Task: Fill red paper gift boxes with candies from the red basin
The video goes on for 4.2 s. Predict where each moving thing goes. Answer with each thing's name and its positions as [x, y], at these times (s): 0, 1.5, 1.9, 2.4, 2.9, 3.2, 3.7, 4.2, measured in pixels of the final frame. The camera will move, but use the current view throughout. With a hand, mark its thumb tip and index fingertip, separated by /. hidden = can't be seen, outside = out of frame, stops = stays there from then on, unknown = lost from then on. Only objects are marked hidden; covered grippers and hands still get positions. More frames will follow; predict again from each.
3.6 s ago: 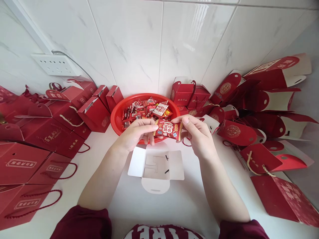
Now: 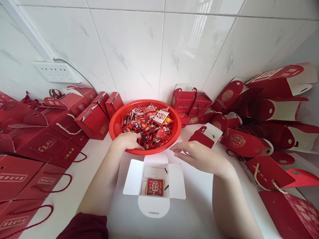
dark red and black candy packet: hidden [164, 140] [163, 149] [165, 136] [164, 141] [163, 142] [160, 139] [160, 138]
left hand: [144, 150]/[139, 144] [161, 140]/[154, 146] [157, 135]/[160, 157] [162, 137]/[164, 142] [169, 146]/[169, 145] [166, 147]/[167, 151] [160, 136]/[159, 139] [159, 134]/[159, 141]
right hand: [178, 153]/[169, 155] [166, 141]/[162, 147] [167, 154]/[160, 143] [177, 131]/[168, 136] [167, 138]/[164, 140] [167, 140]/[164, 145] [163, 144]/[165, 145] [163, 144]/[164, 146]

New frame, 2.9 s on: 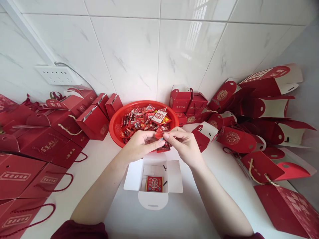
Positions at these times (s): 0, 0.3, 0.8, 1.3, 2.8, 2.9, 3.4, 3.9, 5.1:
dark red and black candy packet: [161, 138] [161, 140] [158, 136] [158, 136] [154, 132] [155, 133] [155, 161] [156, 172] [158, 172]
left hand: [166, 143]/[167, 142] [164, 144]/[164, 147] [158, 134]/[157, 137] [156, 132]/[156, 139] [149, 126]/[151, 132] [151, 129]/[152, 132] [145, 128]/[147, 130] [150, 152]/[147, 162] [132, 134]/[135, 134]
right hand: [164, 135]/[161, 137] [164, 137]/[162, 142] [160, 140]/[163, 142] [160, 141]/[162, 143] [162, 140]/[160, 136] [162, 142]/[163, 127] [161, 161]/[160, 160] [164, 167]/[160, 173] [155, 143]/[160, 147]

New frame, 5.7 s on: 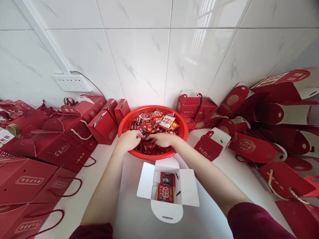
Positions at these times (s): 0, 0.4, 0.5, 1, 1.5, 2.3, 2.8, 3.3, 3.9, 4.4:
red candy packet with round white label: hidden hidden hidden hidden [163, 143] [166, 133] [167, 138] [167, 143] stops
left hand: [139, 137]/[143, 138] [140, 138]/[143, 139] [140, 138]/[143, 139] [142, 137]/[143, 139] [158, 129]/[162, 151] [168, 145]/[164, 155] [166, 140]/[162, 144] [165, 144]/[163, 147] [162, 141]/[160, 144] [163, 141]/[160, 144]
right hand: [158, 144]/[145, 141] [145, 148]/[147, 148] [147, 155]/[147, 150] [155, 149]/[152, 149] [177, 146]/[164, 142] [173, 141]/[169, 143] [171, 142]/[169, 147] [171, 145]/[167, 143] [170, 145]/[169, 145] [175, 142]/[177, 148]

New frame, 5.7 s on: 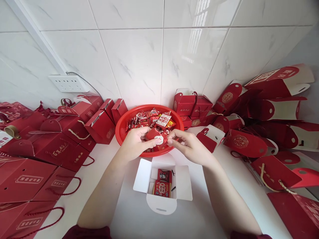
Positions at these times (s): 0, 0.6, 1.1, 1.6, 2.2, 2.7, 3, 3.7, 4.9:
red gift box with white lining: [162, 183] [162, 183] [162, 183] [162, 183] [164, 185] [170, 185] [171, 184] [172, 187] [172, 184]
red candy packet with round white label: [157, 138] [162, 171] [155, 181] [155, 182] [155, 182] hidden hidden hidden hidden
left hand: [162, 141]/[160, 139] [159, 144]/[156, 146] [160, 148]/[158, 150] [155, 148]/[153, 151] [151, 210]/[153, 169] [166, 195]/[171, 186] [163, 185]/[163, 178] [166, 192]/[159, 163] [169, 198]/[173, 179]
right hand: [169, 139]/[169, 144] [167, 165]/[164, 166] [170, 180]/[165, 186] [170, 169]/[168, 175] [184, 198]/[185, 164] [181, 198]/[175, 180] [180, 193]/[177, 186] [181, 193]/[184, 162] [184, 195]/[174, 180]

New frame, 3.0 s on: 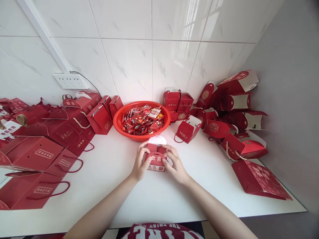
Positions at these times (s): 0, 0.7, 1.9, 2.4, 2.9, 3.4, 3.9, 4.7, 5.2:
red gift box with white lining: [157, 156] [157, 158] [157, 155] [158, 155] [158, 155] [159, 156] [155, 158] [130, 156] [53, 177]
left hand: [151, 156]/[151, 153] [153, 160]/[148, 143] [155, 165]/[158, 152] [155, 165]/[158, 153] [155, 164]/[158, 158] [154, 163]/[159, 154] [148, 160]/[155, 153] [136, 163]/[133, 148] [55, 178]/[57, 158]
right hand: [163, 160]/[161, 157] [164, 160]/[167, 141] [166, 162]/[159, 154] [166, 165]/[160, 154] [166, 163]/[160, 154] [167, 162]/[161, 155] [169, 161]/[164, 157] [167, 170]/[161, 169] [167, 171]/[162, 171]

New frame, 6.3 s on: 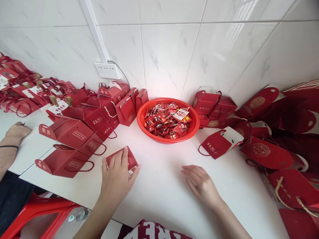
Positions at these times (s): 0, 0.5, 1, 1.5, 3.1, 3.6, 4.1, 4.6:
red gift box with white lining: [123, 163] [121, 151] [54, 161] [24, 158] [37, 159] [36, 159] [39, 162] [39, 162]
red gift box with cord handle: [221, 142] [206, 145] [189, 158] [190, 159] [188, 159] [188, 157] stops
left hand: [135, 164]/[128, 147] [125, 155]/[123, 142] [76, 161]/[67, 140] [27, 156]/outside [71, 161]/[26, 154] [65, 166]/[24, 162] [124, 156]/[129, 150] [174, 170]/[182, 161]
right hand: [190, 176]/[184, 172] [211, 152]/[211, 150] [190, 170]/[185, 164] [189, 170]/[183, 163] [190, 171]/[184, 163] [187, 170]/[184, 162] [191, 174]/[189, 161] [178, 188]/[173, 167]

